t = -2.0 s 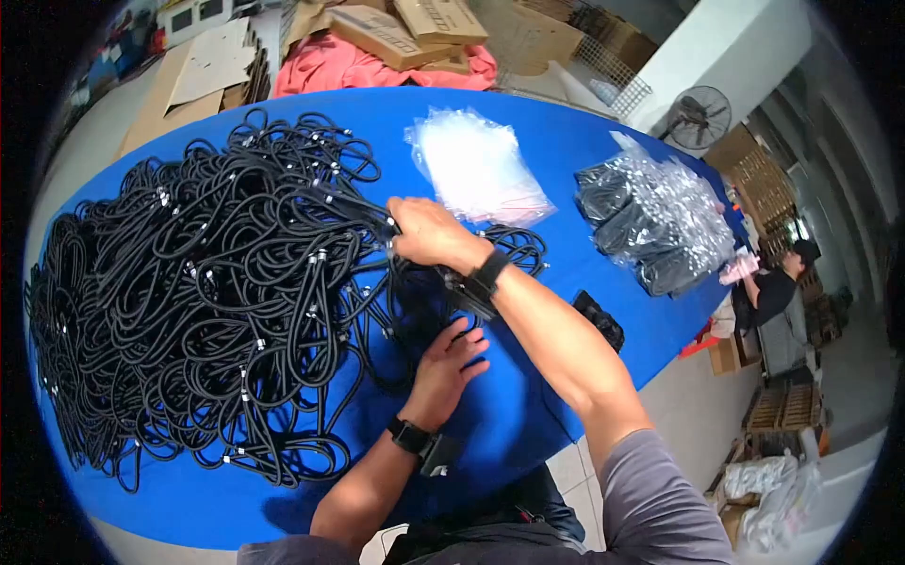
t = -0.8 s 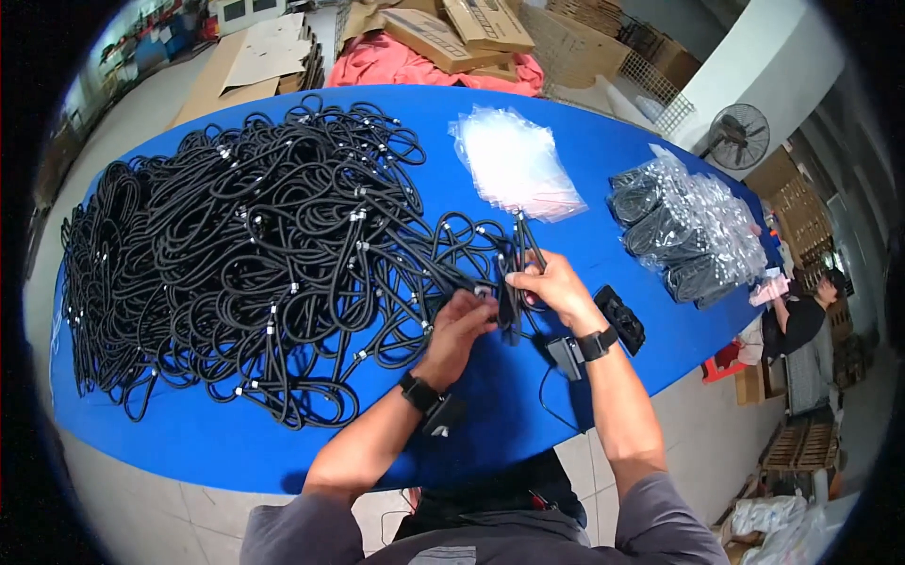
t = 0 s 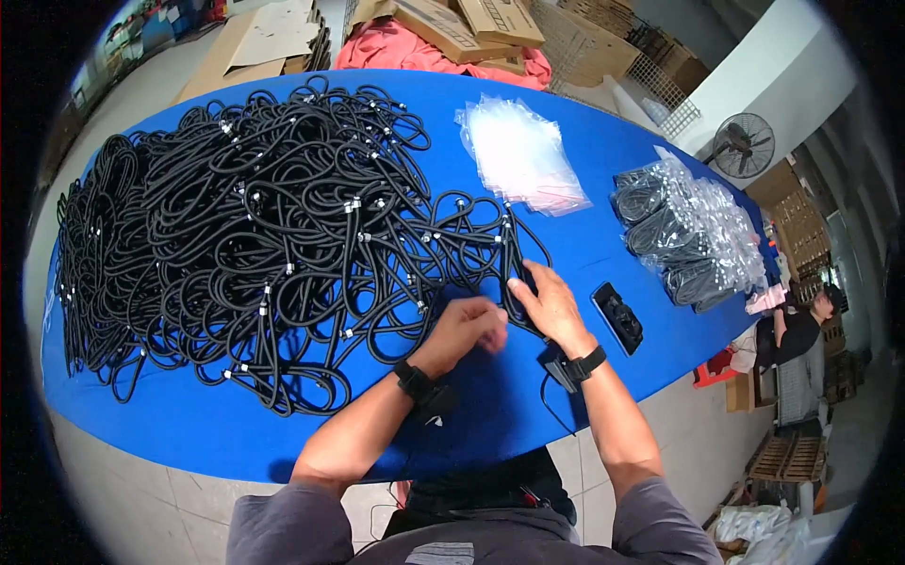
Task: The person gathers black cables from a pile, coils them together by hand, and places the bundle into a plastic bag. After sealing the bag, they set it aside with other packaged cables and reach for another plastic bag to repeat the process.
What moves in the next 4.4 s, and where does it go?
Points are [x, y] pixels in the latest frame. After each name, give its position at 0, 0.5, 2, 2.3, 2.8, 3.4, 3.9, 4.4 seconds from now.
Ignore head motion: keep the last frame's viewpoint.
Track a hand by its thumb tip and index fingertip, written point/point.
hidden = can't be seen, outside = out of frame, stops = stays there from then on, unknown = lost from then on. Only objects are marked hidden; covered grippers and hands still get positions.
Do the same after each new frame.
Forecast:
bundle of black looped cables: [516, 280] [477, 257] [543, 329] [548, 338] [531, 354] [535, 362] [530, 355] [543, 354]
left hand: [498, 306]/[504, 312] [489, 360]/[481, 375] [530, 333]/[526, 298] [524, 314]/[519, 286] [528, 304]/[528, 283] [538, 334]/[544, 302] [524, 358]/[535, 342] [544, 355]/[557, 336]
right hand: [512, 286]/[530, 258] [391, 286]/[379, 218] [550, 339]/[557, 307] [572, 347]/[571, 319] [552, 364]/[544, 338] [536, 360]/[533, 346] [547, 379]/[556, 360] [547, 385]/[557, 369]

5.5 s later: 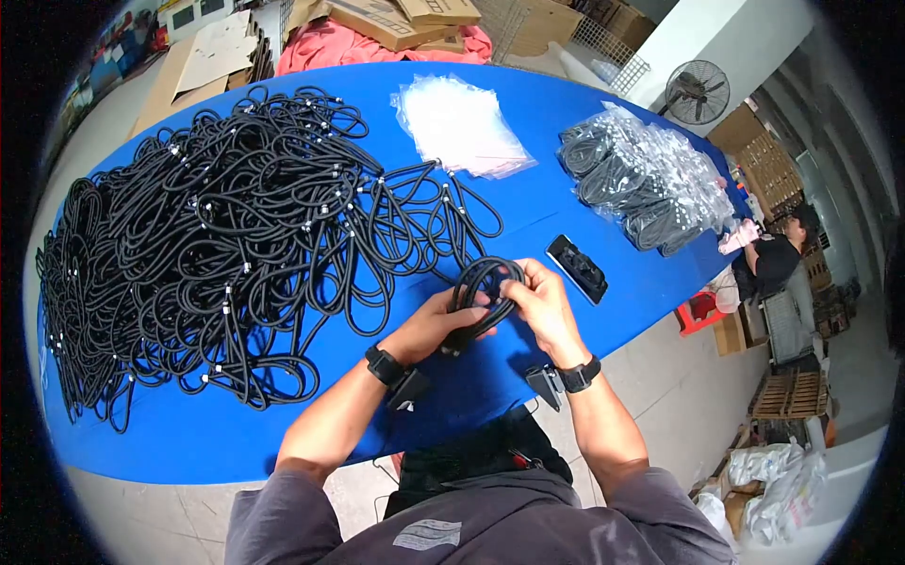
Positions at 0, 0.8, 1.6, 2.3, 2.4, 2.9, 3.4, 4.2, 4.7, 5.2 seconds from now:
bundle of black looped cables: [481, 298] [487, 289] [490, 300] [494, 287] [501, 283] [493, 277] [512, 290] [407, 299] stops
small bunch of black looped cables: hidden hidden hidden [457, 224] [457, 224] [457, 224] [457, 224] [457, 224] [472, 207] [473, 196]
left hand: [480, 307]/[489, 307] [472, 301]/[486, 297] [472, 295]/[488, 288] [492, 312]/[498, 298] [497, 311]/[500, 292] [486, 310]/[492, 295] [503, 295]/[510, 283] [419, 282]/[435, 273] stops
right hand: [503, 283]/[497, 270] [517, 272]/[513, 245] [544, 262]/[540, 254] [529, 255]/[530, 245] [532, 251]/[533, 240] [507, 272]/[511, 245] [520, 309]/[532, 289] [450, 277]/[462, 264] [472, 233]/[478, 238] [475, 216]/[481, 202]

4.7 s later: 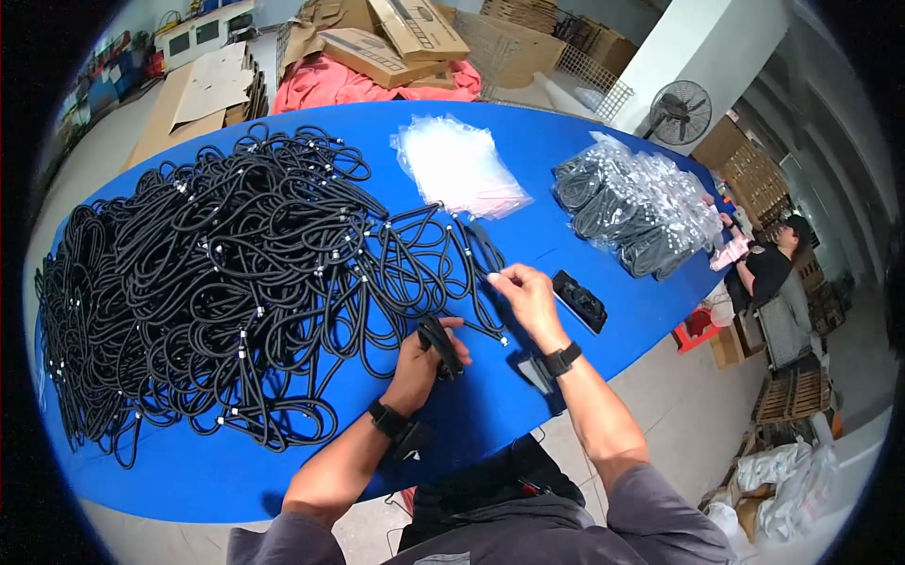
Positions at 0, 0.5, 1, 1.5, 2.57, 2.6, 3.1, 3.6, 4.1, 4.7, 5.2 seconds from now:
bundle of black looped cables: [440, 346] [441, 349] [450, 349] [453, 357] [491, 338] [494, 337] [514, 333] stops
small bunch of black looped cables: [484, 254] [484, 244] [493, 294] [507, 300] [566, 339] stops
left hand: [448, 335]/[457, 323] [451, 338]/[461, 327] [462, 333]/[473, 327] [463, 341]/[473, 333] [513, 318]/[512, 312] [516, 317]/[515, 312] [532, 312]/[525, 306] stops
right hand: [496, 285]/[500, 290] [498, 269]/[502, 255] [525, 330]/[514, 307] [542, 330]/[537, 307] [626, 313]/[623, 305] [625, 311]/[623, 304] [635, 317]/[631, 309] [634, 320]/[632, 314] stops

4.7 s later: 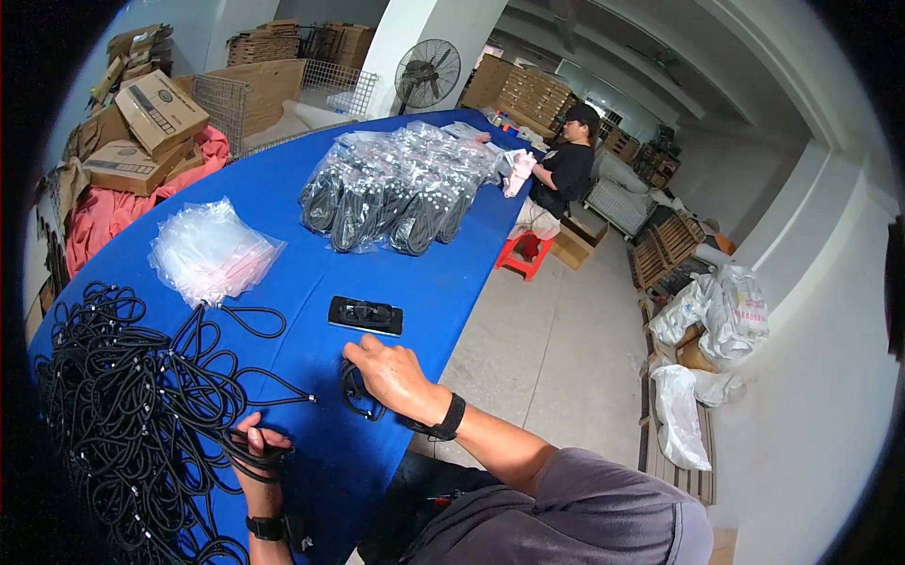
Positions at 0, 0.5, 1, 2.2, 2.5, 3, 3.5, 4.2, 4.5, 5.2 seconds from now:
bundle of black looped cables: [254, 452] [255, 453] [256, 454] [255, 465] [256, 462] [256, 463] [256, 463] [255, 468] [253, 484] [245, 498]
small bunch of black looped cables: [358, 388] [359, 388] [358, 390] [351, 377] [356, 370] [354, 374] [354, 375] [346, 388] [331, 419] [244, 449]
left hand: [251, 428]/[256, 415] [252, 429]/[257, 416] [249, 430]/[254, 416] [248, 437]/[253, 425] [248, 436]/[254, 424] [249, 437]/[255, 424] [250, 438]/[254, 424] [249, 441]/[254, 428] [245, 460]/[254, 444] [241, 471]/[248, 461]
right hand: [369, 364]/[360, 359] [371, 366]/[358, 359] [367, 368]/[355, 360] [362, 366]/[353, 338] [361, 362]/[363, 341] [358, 361]/[358, 346] [363, 356]/[363, 351] [348, 375]/[348, 365] [336, 411]/[329, 413] [238, 443]/[243, 451]

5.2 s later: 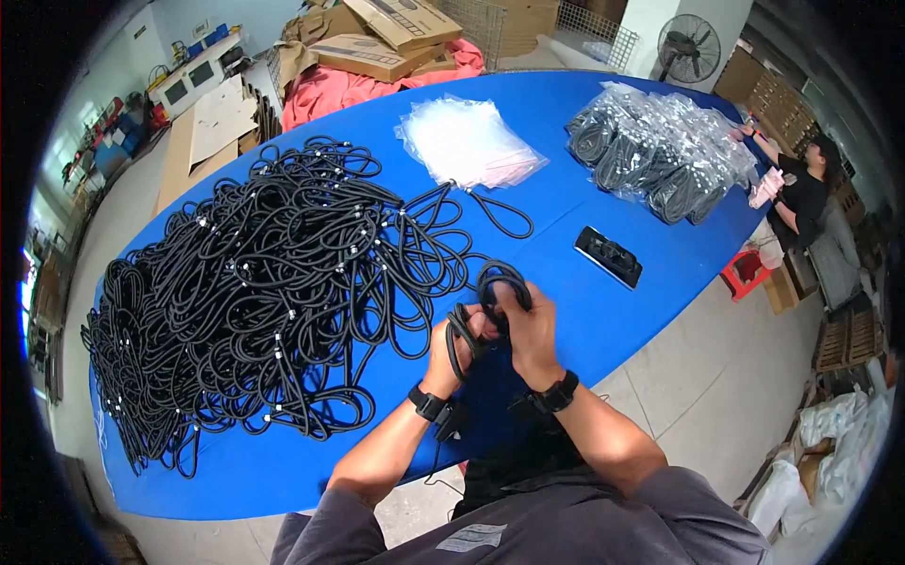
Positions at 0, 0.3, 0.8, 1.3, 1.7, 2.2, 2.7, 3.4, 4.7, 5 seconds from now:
bundle of black looped cables: [462, 339] [451, 339] [449, 342] [451, 342] [453, 342] [482, 329] [495, 315] [482, 329] [475, 351] [461, 347]
small bunch of black looped cables: [502, 294] [475, 301] [465, 315] [481, 317] [480, 315] [508, 309] [523, 301] [517, 298] [490, 316] [470, 324]
left hand: [480, 313]/[487, 309] [464, 318]/[465, 314] [464, 326]/[463, 323] [464, 323]/[464, 320] [464, 322]/[465, 321] [475, 304]/[486, 304] [498, 303]/[501, 302] [480, 319]/[484, 337] [482, 322]/[469, 310] [468, 330]/[468, 321]
right hand: [500, 286]/[499, 295] [468, 313]/[476, 319] [461, 344]/[463, 330] [477, 344]/[478, 330] [476, 344]/[477, 334] [492, 366]/[495, 302] [512, 350]/[526, 316] [506, 335]/[505, 317] [485, 335]/[473, 326] [459, 359]/[473, 309]

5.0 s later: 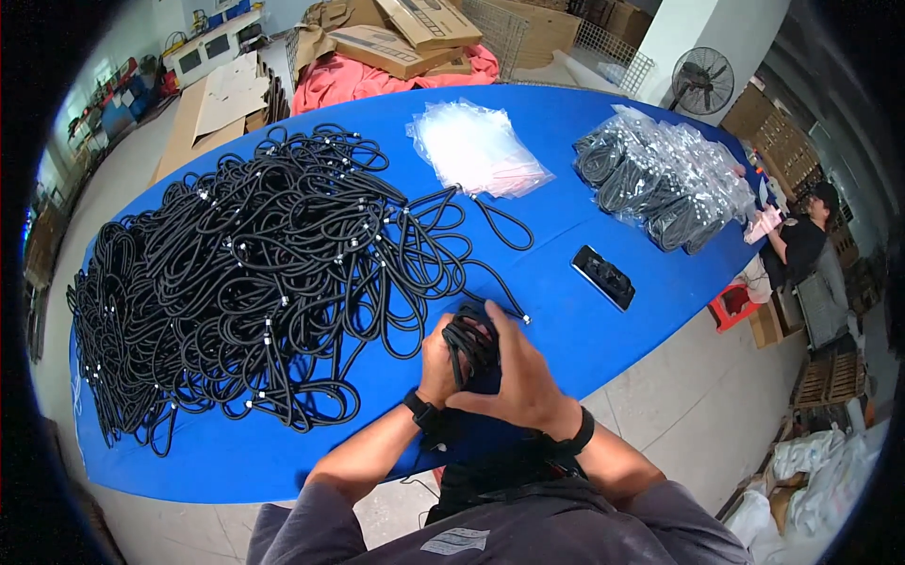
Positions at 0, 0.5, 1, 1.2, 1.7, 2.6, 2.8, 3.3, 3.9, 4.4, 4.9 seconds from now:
bundle of black looped cables: [468, 349] [459, 354] [454, 354] [456, 347] [460, 344] [459, 349] [467, 349] [465, 352] [459, 345] [528, 331] [608, 327]
small bunch of black looped cables: [479, 326] [470, 341] [467, 342] [470, 337] [475, 334] [474, 339] [483, 342] [479, 344] [476, 336] [547, 322] [617, 321]
small bunch of black looped cables: [488, 278] [488, 278] [495, 277] [529, 234] [499, 146] [523, 260] [544, 287] [521, 311] [498, 317] [561, 301] [600, 315]
left hand: [473, 332]/[473, 324] [462, 336]/[458, 339] [453, 341]/[450, 347] [458, 333]/[453, 340] [459, 328]/[458, 334] [461, 333]/[460, 338] [469, 332]/[472, 335] [466, 336]/[469, 332] [468, 335]/[472, 319] [520, 316]/[520, 310] [574, 299]/[578, 285]
right hand: [469, 361]/[487, 312] [482, 275]/[473, 251] [503, 275]/[505, 264] [531, 220]/[539, 214] [508, 158]/[514, 156] [546, 260]/[548, 254] [562, 266]/[561, 254] [521, 307]/[522, 277] [488, 325]/[486, 284] [586, 313]/[585, 306] [628, 363]/[629, 312]

